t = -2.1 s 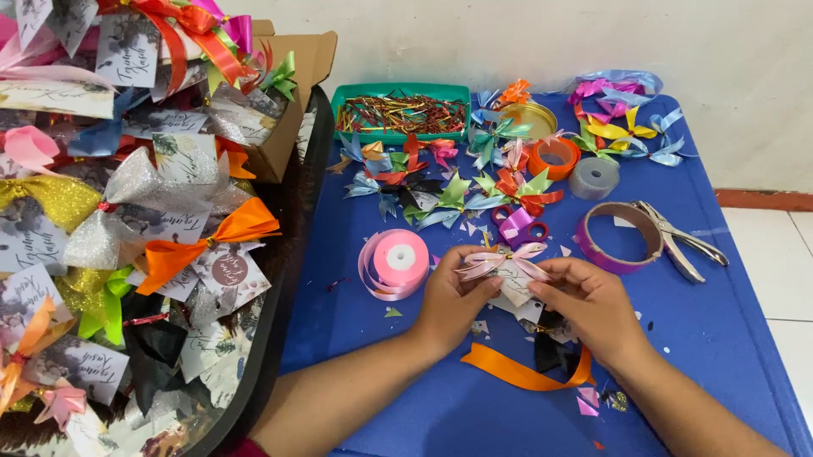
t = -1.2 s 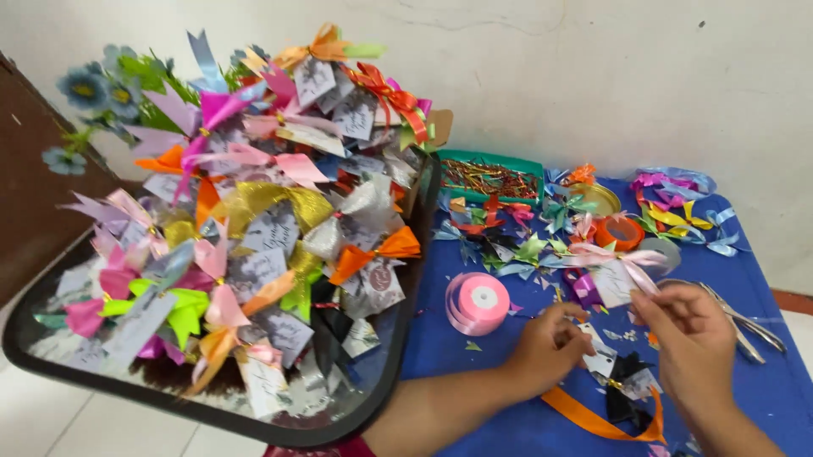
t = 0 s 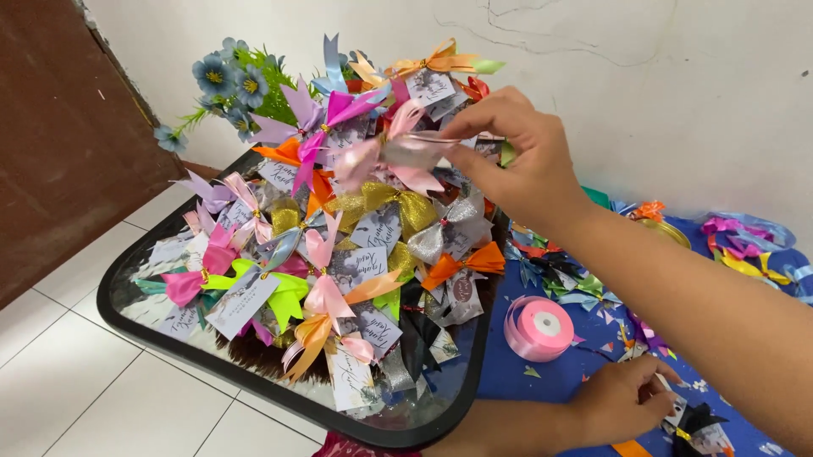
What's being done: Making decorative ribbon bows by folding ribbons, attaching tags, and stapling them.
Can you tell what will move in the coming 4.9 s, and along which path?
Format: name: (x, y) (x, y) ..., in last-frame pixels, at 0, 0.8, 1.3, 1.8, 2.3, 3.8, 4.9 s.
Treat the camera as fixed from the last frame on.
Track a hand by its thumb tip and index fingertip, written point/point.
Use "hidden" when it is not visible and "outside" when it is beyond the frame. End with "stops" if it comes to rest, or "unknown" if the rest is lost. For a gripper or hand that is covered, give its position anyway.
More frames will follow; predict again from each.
pale pink bow with white tag: (391, 152) (355, 155) (338, 170) stops
purple-handled scissors: (648, 334) (648, 334) (648, 334) (648, 334) (648, 334) (648, 334) (622, 377)
left hand: (665, 402)/(672, 384) (664, 400)/(667, 383) (661, 400)/(668, 381) (649, 402)/(658, 376) (647, 406)/(665, 394) (687, 408)/(682, 359) (673, 393)/(684, 372)
right hand: (452, 157)/(446, 139) (397, 158)/(388, 139) (434, 178)/(422, 116) (603, 399)/(603, 356) (642, 389)/(638, 365) (727, 369)/(702, 355) (743, 391)/(741, 368)

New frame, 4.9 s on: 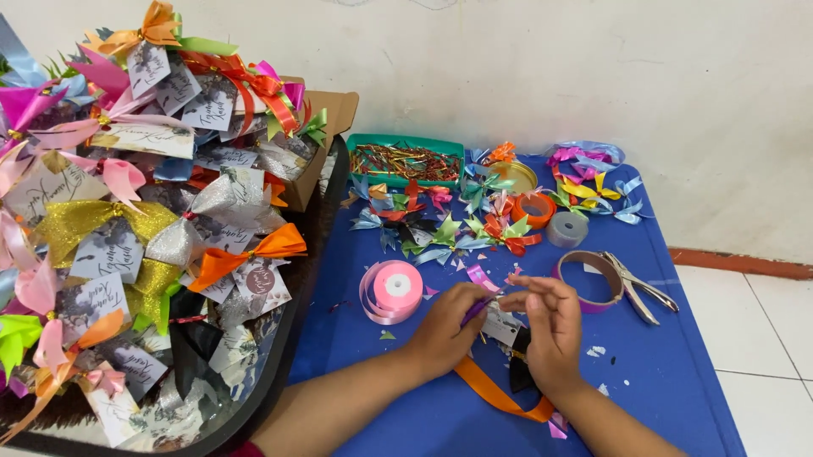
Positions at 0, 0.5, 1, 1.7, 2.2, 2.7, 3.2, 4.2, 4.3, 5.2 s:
orange ribbon strip: (498, 397) (498, 397) (498, 397) (554, 398) (529, 342) (475, 287) (476, 289) (447, 260) (438, 252) (466, 282)
purple-handled scissors: (479, 306) (462, 283) (478, 309) (577, 287) (551, 280) (561, 297) (538, 309) (497, 334) (486, 340) (501, 322)
black bow with tag: (520, 364) (520, 364) (520, 364) (520, 364) (508, 309) (492, 290) stops
left hand: (483, 316)/(491, 294) (467, 293)/(476, 280) (478, 317)/(487, 292) (517, 430)/(534, 405) (504, 384)/(518, 349) (484, 313)/(481, 270) (455, 280)/(465, 274) (442, 273)/(445, 270) (443, 274)/(445, 271) (457, 281)/(453, 268)
right hand: (530, 301)/(531, 280) (483, 330)/(480, 304) (473, 335)/(486, 297) (550, 300)/(544, 261) (539, 292)/(519, 274) (539, 315)/(534, 263) (507, 319)/(517, 277) (483, 353)/(483, 316) (474, 362)/(480, 328) (485, 333)/(482, 315)

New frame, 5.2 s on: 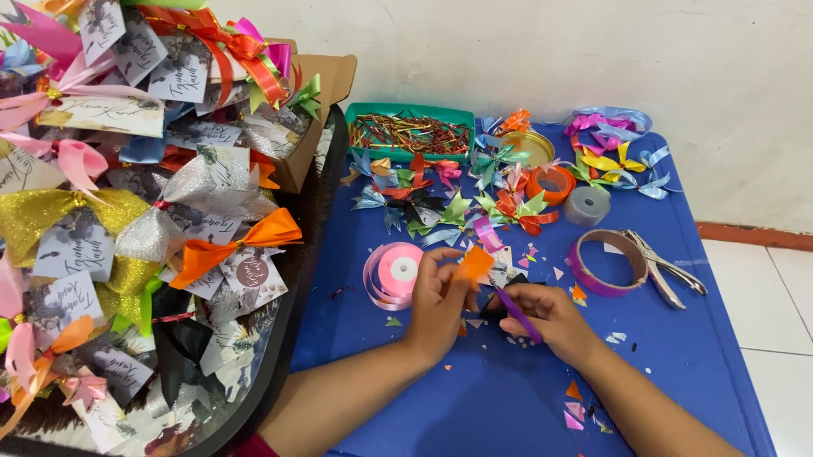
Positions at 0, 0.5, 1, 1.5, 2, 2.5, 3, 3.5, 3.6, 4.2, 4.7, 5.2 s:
orange ribbon strip: (474, 267) (490, 251) (482, 245) (491, 242) (464, 270) (470, 272) (474, 281) (472, 252) (466, 248) (483, 276) (484, 267) (486, 259)
purple-handled scissors: (511, 307) (515, 305) (512, 305) (513, 305) (511, 318) (500, 333) (528, 284) (482, 335) (491, 318) (520, 317) (518, 314) (517, 305)
left hand: (465, 269)/(460, 255) (458, 267)/(459, 250) (457, 264)/(457, 249) (458, 263)/(467, 268) (450, 258)/(457, 253) (461, 279)/(458, 266) (463, 276)/(468, 270) (454, 260)/(458, 275) (447, 256)/(453, 278) (457, 258)/(475, 303) (452, 254)/(474, 303) (456, 261)/(467, 279)
right hand: (495, 324)/(492, 305) (506, 325)/(498, 310) (505, 328)/(498, 310) (503, 322)/(497, 305) (499, 339)/(498, 318) (498, 366)/(493, 330) (508, 295)/(512, 269) (476, 354)/(480, 317) (485, 338)/(490, 307) (504, 334)/(501, 321) (506, 329)/(497, 314) (507, 322)/(498, 308)

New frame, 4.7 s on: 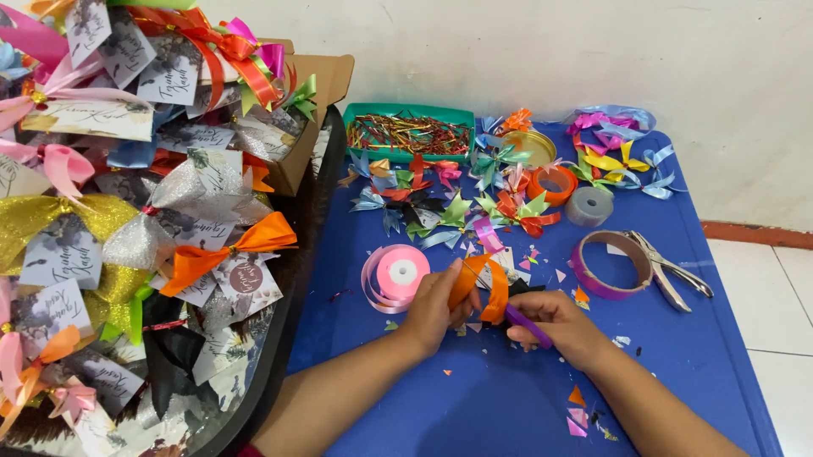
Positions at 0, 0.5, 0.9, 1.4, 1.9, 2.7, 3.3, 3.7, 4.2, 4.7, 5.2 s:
orange ribbon strip: (485, 272) (488, 263) (486, 244) (483, 260) (487, 264) (488, 259) (489, 265) (489, 276) (494, 271) (490, 274) (499, 273)
purple-handled scissors: (520, 319) (519, 310) (513, 317) (504, 318) (506, 317) (508, 311) (511, 316) (502, 319) (504, 317) (503, 315) (511, 320)
left hand: (454, 259)/(475, 308) (457, 265)/(468, 283) (452, 258)/(461, 272) (459, 266)/(464, 249) (463, 275)/(467, 251) (455, 269)/(456, 247) (452, 264)/(448, 246) (464, 274)/(460, 252) (466, 275)/(463, 252) (463, 271)/(463, 252) (470, 275)/(468, 253)
right hand: (508, 334)/(499, 319) (509, 327)/(500, 313) (498, 337)/(491, 318) (494, 340)/(487, 324) (494, 333)/(485, 320) (497, 326)/(491, 317) (501, 342)/(488, 313) (491, 337)/(482, 316) (491, 333)/(481, 318) (493, 329)/(483, 319) (493, 332)/(494, 332)

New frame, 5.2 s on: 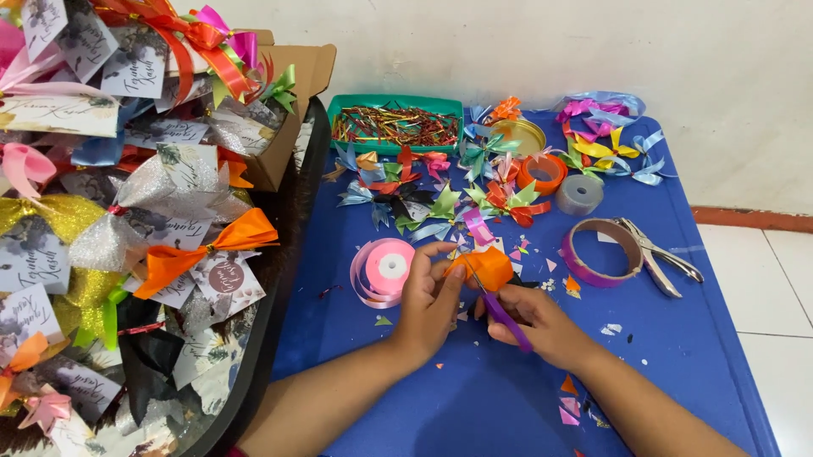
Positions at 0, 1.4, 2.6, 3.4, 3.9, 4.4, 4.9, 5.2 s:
left hand: (457, 269)/(455, 246) (459, 269)/(455, 244) (453, 262)/(451, 244) (447, 255)/(453, 267) (448, 256)/(454, 266) (456, 260)/(461, 272) (451, 258)/(460, 271) (450, 256)/(459, 270)
right hand: (482, 326)/(483, 325) (492, 324)/(481, 311) (493, 322)/(485, 311) (487, 336)/(472, 318) (484, 324)/(471, 306) (489, 321)/(477, 309) stops

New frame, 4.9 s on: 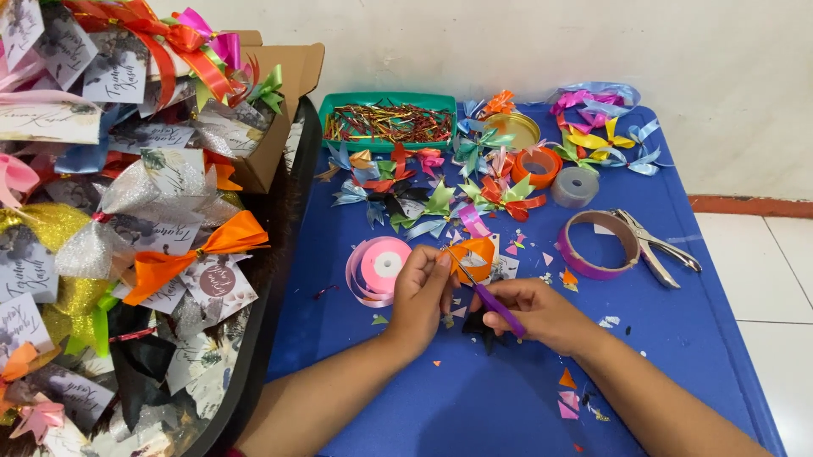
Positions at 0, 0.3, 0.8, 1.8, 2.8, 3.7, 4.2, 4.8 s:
orange ribbon strip: (473, 255) (471, 255) (448, 255) (482, 261) (475, 241) (454, 272) (456, 274) (452, 263)
purple-handled scissors: (490, 302) (489, 302) (503, 309) (517, 271) (502, 286) (500, 308) (501, 307) (500, 301)
left hand: (441, 255)/(450, 268) (439, 253)/(449, 267) (422, 247)/(431, 258) (434, 266)/(433, 275) (455, 261)/(467, 239) (451, 267)/(459, 297) (449, 271)/(457, 300) (444, 261)/(452, 288)
right hand: (480, 319)/(471, 303) (482, 321)/(473, 302) (503, 328)/(466, 298) (499, 277)/(501, 245) (481, 301)/(482, 268) (487, 328)/(477, 315) (490, 329)/(482, 315) (490, 324)/(484, 310)

